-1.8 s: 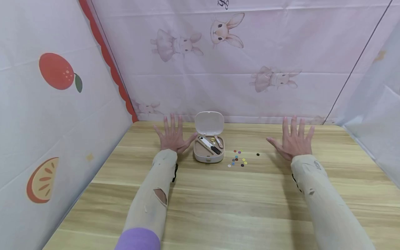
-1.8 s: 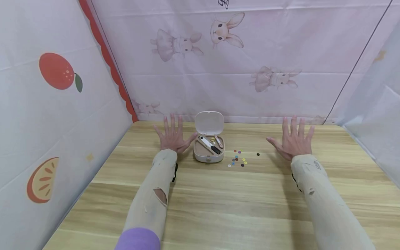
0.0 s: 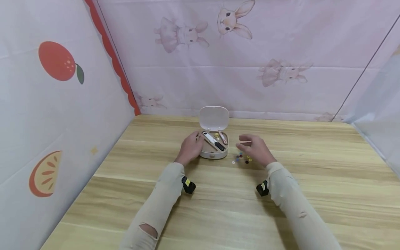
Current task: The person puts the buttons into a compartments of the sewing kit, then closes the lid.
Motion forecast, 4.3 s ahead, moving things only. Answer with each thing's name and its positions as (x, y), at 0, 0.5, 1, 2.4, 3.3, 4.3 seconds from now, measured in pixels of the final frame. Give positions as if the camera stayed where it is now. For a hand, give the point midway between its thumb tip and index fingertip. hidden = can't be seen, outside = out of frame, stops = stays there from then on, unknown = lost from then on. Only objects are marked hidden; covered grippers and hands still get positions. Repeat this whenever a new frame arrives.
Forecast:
left hand: (199, 133) (200, 134) (201, 134) (209, 144) (208, 144) unknown
right hand: (235, 140) (225, 143) (224, 145) (225, 146) stops

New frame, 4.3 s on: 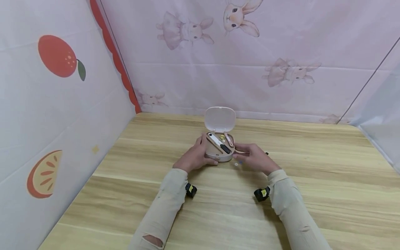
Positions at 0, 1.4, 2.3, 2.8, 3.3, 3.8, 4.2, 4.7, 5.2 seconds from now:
right hand: (229, 149) (230, 149) (230, 148) (230, 149) (235, 144) (256, 137) (264, 147) (263, 153) (263, 154)

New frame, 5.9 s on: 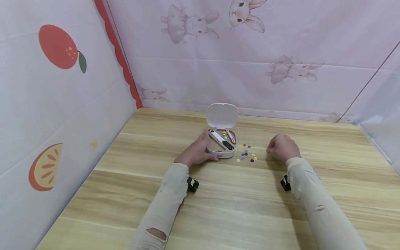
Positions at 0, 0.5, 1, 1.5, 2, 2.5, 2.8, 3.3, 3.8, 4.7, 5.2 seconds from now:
black button: (267, 151) (267, 150) (258, 143) (240, 140) (226, 142) (221, 146) (220, 147) stops
right hand: (265, 150) (265, 150) (256, 143) (240, 140) (225, 143) (219, 146) (219, 147) (221, 148) (220, 148) stops

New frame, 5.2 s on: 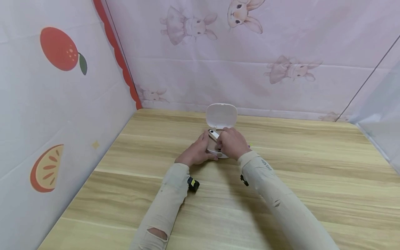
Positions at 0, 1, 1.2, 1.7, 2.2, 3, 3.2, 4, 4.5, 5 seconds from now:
right hand: (216, 148) (238, 138) (243, 139) (248, 141) (249, 145) (248, 147) stops

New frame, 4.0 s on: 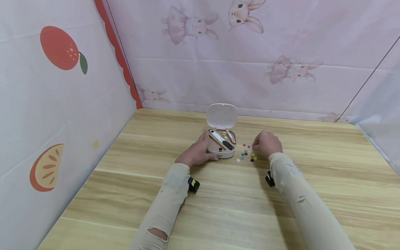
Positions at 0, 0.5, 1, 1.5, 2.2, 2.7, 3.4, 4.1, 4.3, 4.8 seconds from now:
yellow button: hidden (252, 148) (252, 148) (252, 148) (251, 148) (246, 144) (233, 141) (222, 143) (219, 144) (217, 146)
right hand: (251, 148) (251, 148) (252, 148) (253, 149) (253, 149) (247, 144) (234, 141) (222, 143) stops

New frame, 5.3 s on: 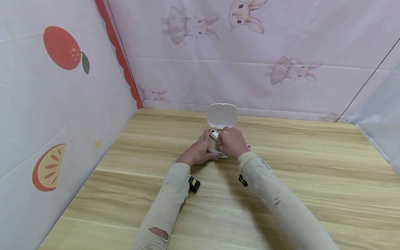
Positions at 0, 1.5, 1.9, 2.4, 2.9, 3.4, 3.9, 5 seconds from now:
right hand: (220, 145) (217, 146) (217, 146) (218, 143) (228, 140) (242, 141) (246, 144) (247, 147)

